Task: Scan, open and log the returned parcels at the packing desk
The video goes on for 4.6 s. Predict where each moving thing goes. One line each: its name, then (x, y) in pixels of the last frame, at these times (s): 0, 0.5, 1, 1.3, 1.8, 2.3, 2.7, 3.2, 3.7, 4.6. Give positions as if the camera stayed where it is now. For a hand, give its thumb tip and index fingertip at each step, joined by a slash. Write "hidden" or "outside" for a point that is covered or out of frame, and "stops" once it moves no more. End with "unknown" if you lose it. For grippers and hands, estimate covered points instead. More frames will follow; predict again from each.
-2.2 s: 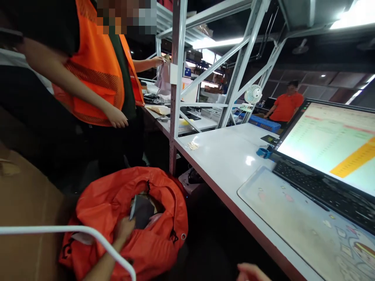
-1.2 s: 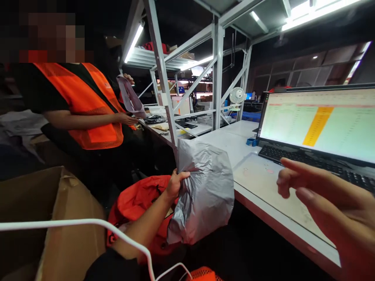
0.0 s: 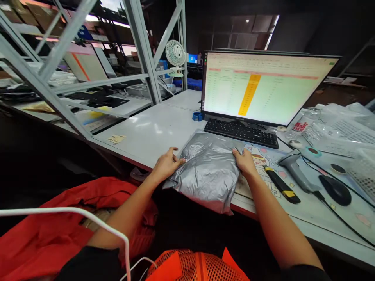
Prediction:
gray plastic mailer bag: (206, 170) (207, 170) (201, 142) (202, 187) (223, 206) (225, 204) (222, 202) (224, 200) (225, 196) (172, 158)
gray barcode scanner: (296, 169) (296, 169) (296, 169) (296, 169) (296, 169) (296, 169) (293, 162) (292, 161) (261, 159) (295, 170)
left hand: (188, 161)/(181, 151) (192, 197)/(215, 181) (183, 119)/(175, 131) (204, 131)/(194, 134) (238, 151)/(235, 148) (244, 200)/(243, 178) (246, 200)/(243, 182) (260, 234)/(256, 197) (260, 233)/(256, 197) (202, 151)/(196, 146)
right hand: (233, 150)/(233, 150) (233, 156)/(230, 145) (245, 156)/(248, 160) (231, 172)/(233, 180) (222, 180)/(226, 160) (239, 183)/(232, 163) (293, 166)/(304, 163) (289, 169)/(294, 168) (264, 173)/(259, 170) (262, 148)/(264, 142)

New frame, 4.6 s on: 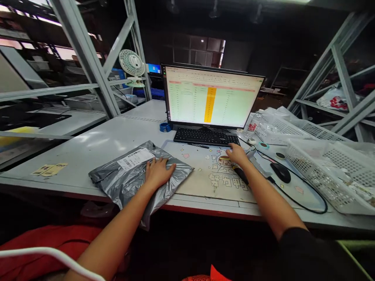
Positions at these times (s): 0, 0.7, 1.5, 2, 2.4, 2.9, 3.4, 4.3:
gray plastic mailer bag: (139, 178) (140, 178) (127, 196) (190, 205) (191, 232) (169, 256) (170, 243) (184, 223)
black and yellow utility knife: (241, 175) (241, 175) (241, 175) (241, 175) (241, 175) (238, 174) (206, 200) (241, 175)
right hand: (229, 150)/(230, 145) (215, 147)/(220, 140) (167, 227)/(155, 198) (216, 208)/(213, 195) (241, 214)/(240, 212) (240, 177)/(243, 172) (206, 201)/(206, 188) (240, 176)/(240, 170)

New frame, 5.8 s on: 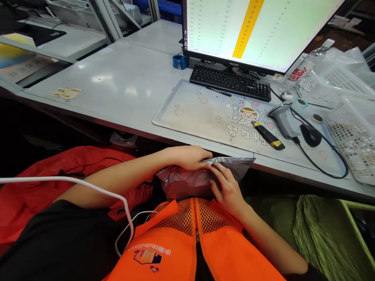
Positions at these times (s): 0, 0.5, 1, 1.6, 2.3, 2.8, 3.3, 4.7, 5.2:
gray plastic mailer bag: (198, 178) (197, 184) (193, 184) (194, 195) (212, 177) (182, 179) (180, 190) hidden outside
yellow and white parcel: hidden hidden hidden hidden hidden (164, 177) (159, 199) hidden (192, 129)
left hand: (209, 168)/(205, 166) (213, 171)/(202, 172) (208, 171)/(199, 174) (205, 179)/(201, 182) (198, 175)/(194, 168) (152, 154)/(156, 145) (145, 157)/(145, 150) unknown
right hand: (214, 182)/(208, 167) (213, 177)/(209, 172) (210, 179)/(206, 170) (211, 192)/(210, 194) (202, 193)/(199, 195) (153, 217)/(163, 210) (169, 255)/(174, 249) unknown

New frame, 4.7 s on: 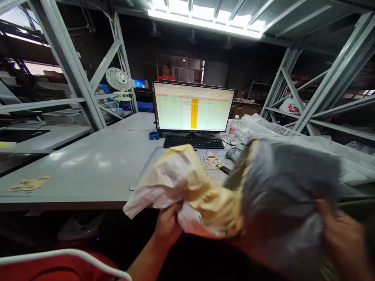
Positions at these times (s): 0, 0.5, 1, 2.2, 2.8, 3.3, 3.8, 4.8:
yellow and white parcel: hidden (169, 183) (197, 179) (185, 198) (178, 198) (175, 191) (176, 192) (165, 184)

